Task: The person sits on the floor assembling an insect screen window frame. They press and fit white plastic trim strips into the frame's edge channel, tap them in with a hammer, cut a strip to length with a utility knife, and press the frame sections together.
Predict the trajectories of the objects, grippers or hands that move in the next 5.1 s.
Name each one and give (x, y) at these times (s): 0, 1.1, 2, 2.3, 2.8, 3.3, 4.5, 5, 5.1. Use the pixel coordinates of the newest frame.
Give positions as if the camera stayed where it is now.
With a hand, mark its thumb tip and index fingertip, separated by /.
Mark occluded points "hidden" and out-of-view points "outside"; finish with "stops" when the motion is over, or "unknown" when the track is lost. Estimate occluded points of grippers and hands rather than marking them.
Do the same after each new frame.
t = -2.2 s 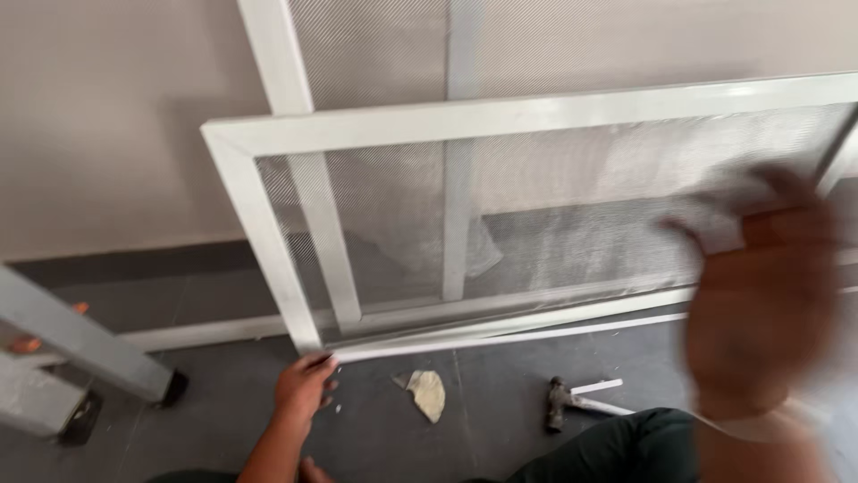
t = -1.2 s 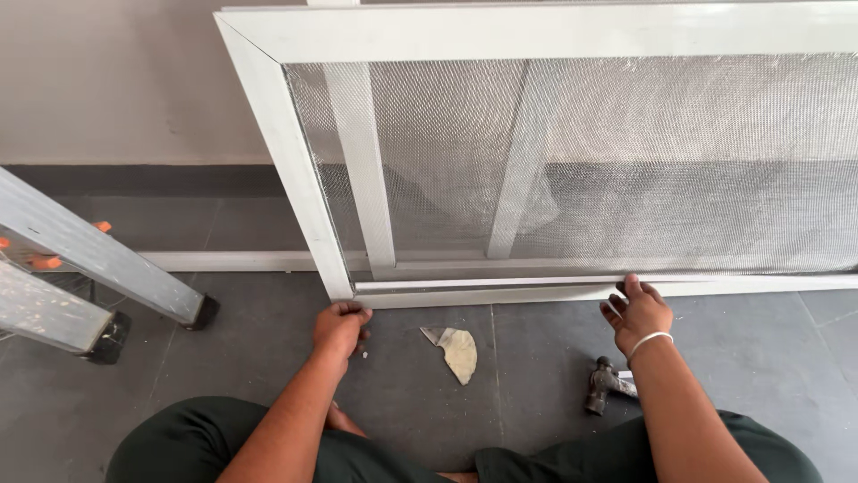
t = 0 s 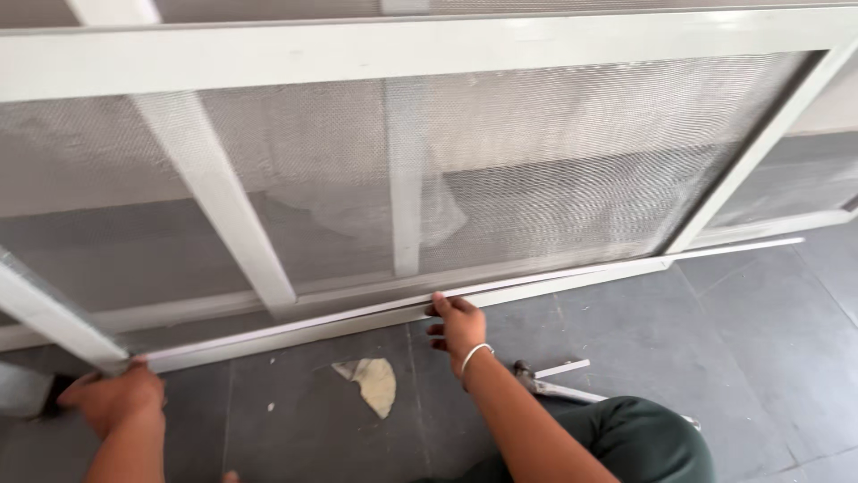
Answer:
long white trim strip: (469, 291) (484, 291) (557, 284) (553, 287) (558, 284) (572, 278) (569, 286) (573, 351) (492, 363)
tape-wrapped utility knife: (373, 384) (436, 344) (694, 272) (695, 274) (689, 276) (697, 274) (749, 346) (813, 349) (729, 341)
left hand: (137, 353)/(91, 376) (280, 337)/(277, 334) (320, 330)/(317, 320) (453, 322)/(456, 309) (640, 269)/(646, 256) (644, 267)/(651, 256) (668, 269)/(672, 264) (659, 330)/(650, 324) (577, 341)/(563, 338)
right hand: (436, 293)/(431, 301) (431, 357)/(430, 350) (680, 254)/(690, 249) (680, 256)/(691, 253) (672, 260)/(683, 262) (689, 268)/(691, 272) (741, 344)/(734, 352) (805, 346)/(795, 339) (719, 336)/(710, 327)

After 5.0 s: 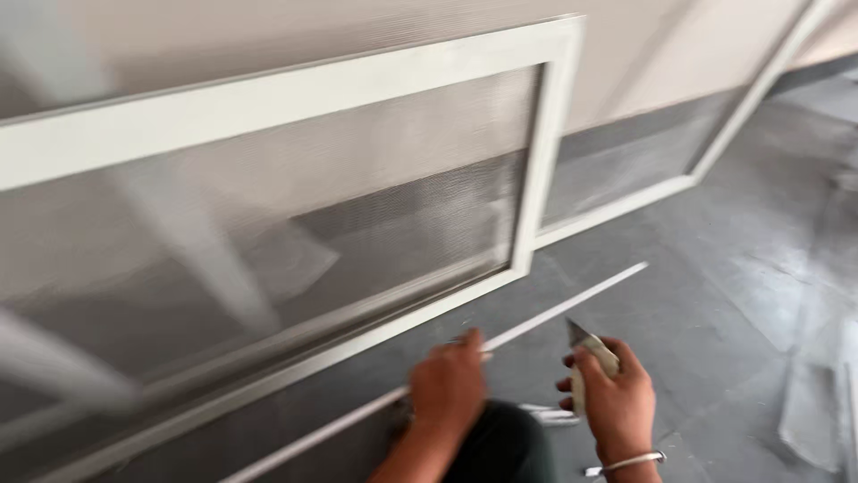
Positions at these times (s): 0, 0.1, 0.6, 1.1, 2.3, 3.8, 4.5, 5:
long white trim strip: (402, 393) (321, 426) outside outside outside outside outside outside
tape-wrapped utility knife: (593, 350) (523, 358) (318, 425) (315, 438) (315, 438) (302, 422) outside outside
left hand: (478, 354)/(472, 349) (406, 381)/(396, 380) (276, 450)/(273, 450) (275, 452)/(270, 454) (274, 438)/(270, 449) (275, 435)/(272, 440) (221, 462)/(218, 458) (225, 477)/(215, 479)
right hand: (584, 350)/(583, 341) (510, 357)/(510, 347) (300, 435)/(313, 417) (296, 453)/(305, 435) (295, 451)/(303, 435) (288, 432)/(303, 416) (238, 463)/(239, 439) (243, 470)/(247, 457)

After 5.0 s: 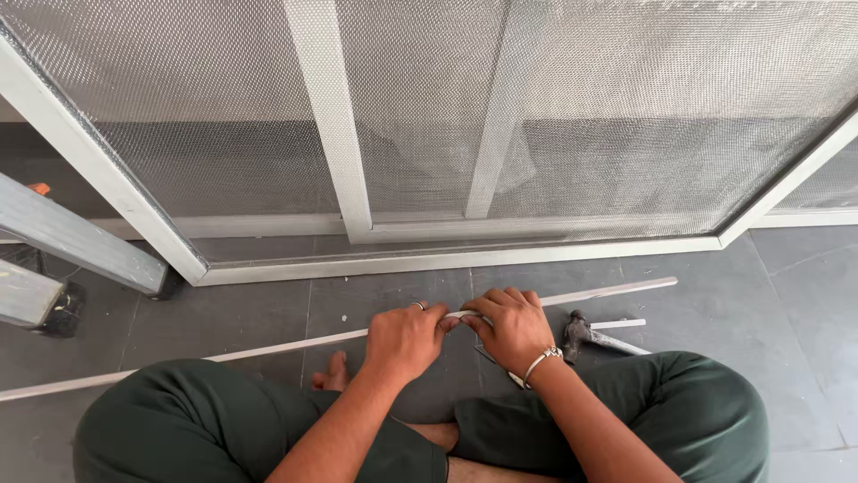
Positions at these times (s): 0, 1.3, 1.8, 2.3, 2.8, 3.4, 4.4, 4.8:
long white trim strip: (342, 335) (334, 328) (418, 267) (458, 242) (455, 248) (458, 244) (446, 260) (442, 254)
left hand: (452, 318)/(438, 318) (423, 305)/(416, 291) (492, 263)/(497, 249) (214, 259)/(209, 256) (204, 270)/(179, 253) (203, 261)/(175, 253) (214, 257)/(204, 263) (201, 267)/(149, 266)
right hand: (467, 319)/(468, 311) (581, 265)/(585, 261) (623, 226)/(618, 224) (632, 217)/(625, 224) (627, 228)/(618, 233) (616, 225)/(600, 229) (597, 235)/(570, 251) (561, 247)/(578, 248)

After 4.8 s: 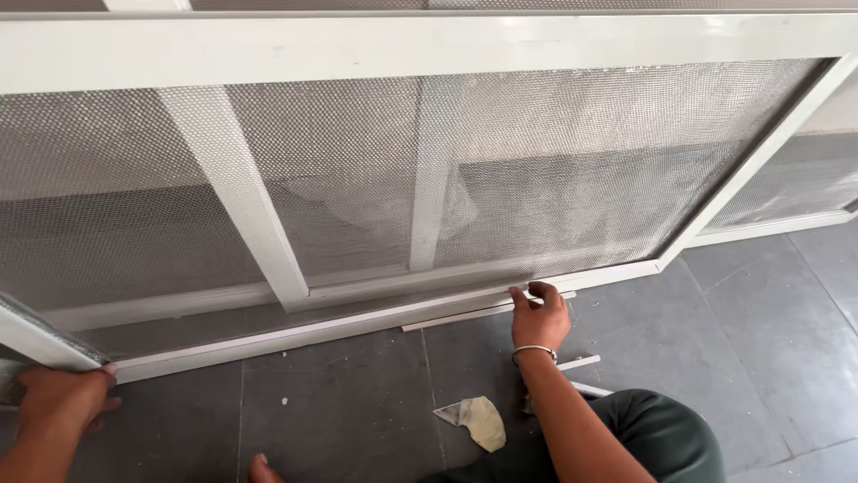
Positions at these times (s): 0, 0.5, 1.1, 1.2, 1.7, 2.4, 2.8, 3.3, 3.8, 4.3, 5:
long white trim strip: (395, 311) (391, 310) (399, 308) (405, 307) (428, 305) (427, 309) (432, 306) (425, 309) (428, 311) (511, 314) (523, 313)
left hand: (116, 361)/(49, 368) (115, 362)/(58, 372) (275, 344)/(268, 352) (365, 332)/(362, 325) (410, 327)/(414, 306) (409, 333)/(413, 308) (403, 333)/(411, 307) (398, 336)/(409, 309) (409, 338)/(414, 316) (447, 341)/(450, 327) (360, 354)/(363, 344)
right hand: (514, 290)/(530, 289) (499, 300)/(491, 291) (499, 306)/(492, 294) (499, 305)/(492, 295) (461, 317)/(449, 301) (535, 306)/(520, 292) (594, 296)/(571, 277) (639, 286)/(618, 268) (658, 285)/(642, 270) (569, 315)/(567, 293) (433, 339)/(428, 334)

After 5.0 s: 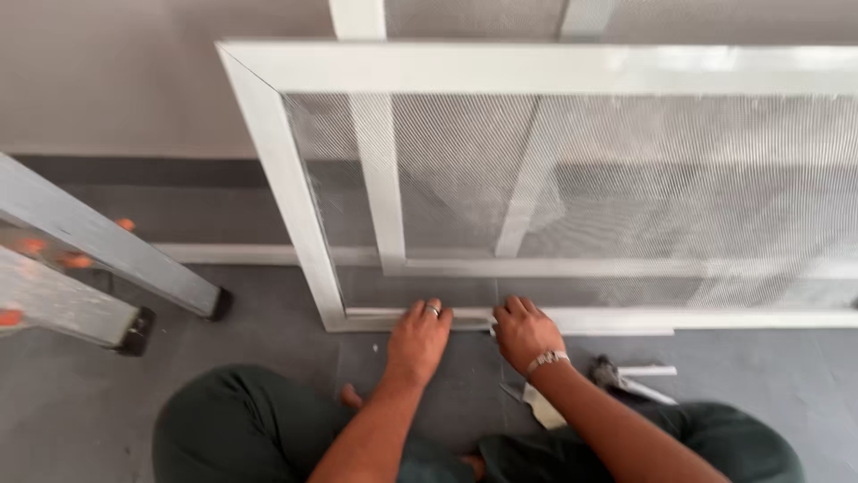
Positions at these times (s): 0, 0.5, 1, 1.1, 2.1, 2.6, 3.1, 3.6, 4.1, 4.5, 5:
white-framed insect screen: (603, 208) (603, 208) (603, 208) (603, 208) (630, 202) outside (827, 43) (610, 191) (569, 191) (595, 187) (615, 213)
medium white trim offcut: (590, 331) (590, 331) (590, 331) (590, 331) (590, 331) (590, 331) (590, 331) (590, 331) (590, 331) (570, 342) (546, 352)
left hand: (440, 324)/(443, 316) (390, 302)/(392, 294) (400, 335)/(393, 310) (395, 339)/(386, 314) (415, 311)/(390, 297) (454, 350)/(429, 313) (378, 275)/(379, 253) (247, 202)/(264, 192) (237, 199)/(251, 188) (270, 216)/(242, 212) (432, 341)/(424, 307)
right hand: (506, 323)/(502, 318) (482, 311)/(472, 298) (433, 309)/(423, 293) (434, 312)/(422, 293) (632, 91)/(683, 27) outside outside (682, 290)/(645, 292) (623, 311)/(627, 296) (573, 345)/(560, 328) (580, 347)/(567, 330)

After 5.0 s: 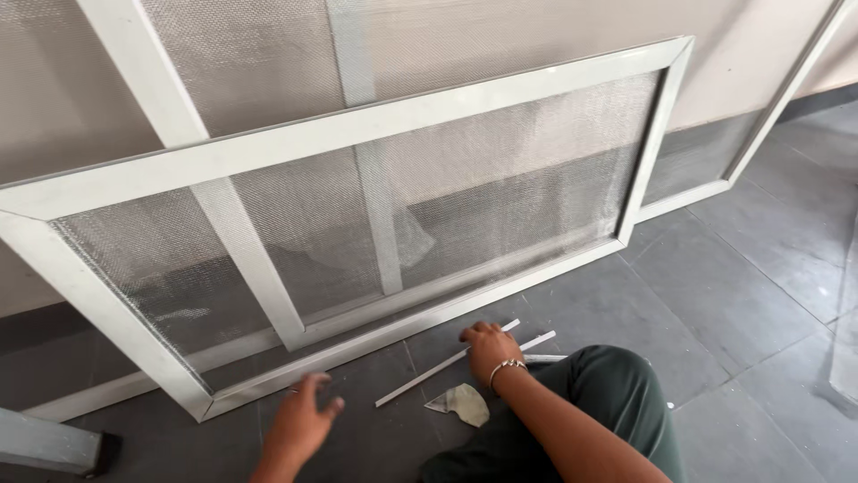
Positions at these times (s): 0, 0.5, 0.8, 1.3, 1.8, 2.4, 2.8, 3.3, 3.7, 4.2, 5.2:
white-framed insect screen: (416, 228) (416, 228) (416, 228) (416, 228) (433, 214) (430, 104) (319, 91) (304, 127) (315, 154) stops
medium white trim offcut: (449, 362) (453, 361) (464, 355) (447, 353) (447, 353) (447, 353) (447, 353) (447, 353) (447, 353) (435, 372) (358, 337)
short white trim piece: (536, 341) (521, 344) (520, 324) (490, 314) (477, 321) (483, 324) (483, 324) (483, 324) (473, 324) (495, 313) (516, 305)
left hand: (347, 395)/(329, 367) (392, 417)/(381, 384) (398, 409)/(402, 392) (368, 237)/(358, 191) (376, 160)/(361, 102) (237, 46)/outside (172, 193)/(95, 181) (179, 222)/(101, 212) (368, 388)/(343, 366) (389, 405)/(374, 390) (278, 372)/(241, 366)
right hand: (473, 346)/(459, 337) (534, 330)/(532, 330) (537, 324)/(535, 323) (472, 292)/(471, 297) (474, 291)/(467, 293) (640, 125)/(661, 103) (537, 61)/outside (475, 109)/(497, 49) (480, 337)/(472, 319) (500, 320)/(495, 300) (442, 305)/(445, 303)

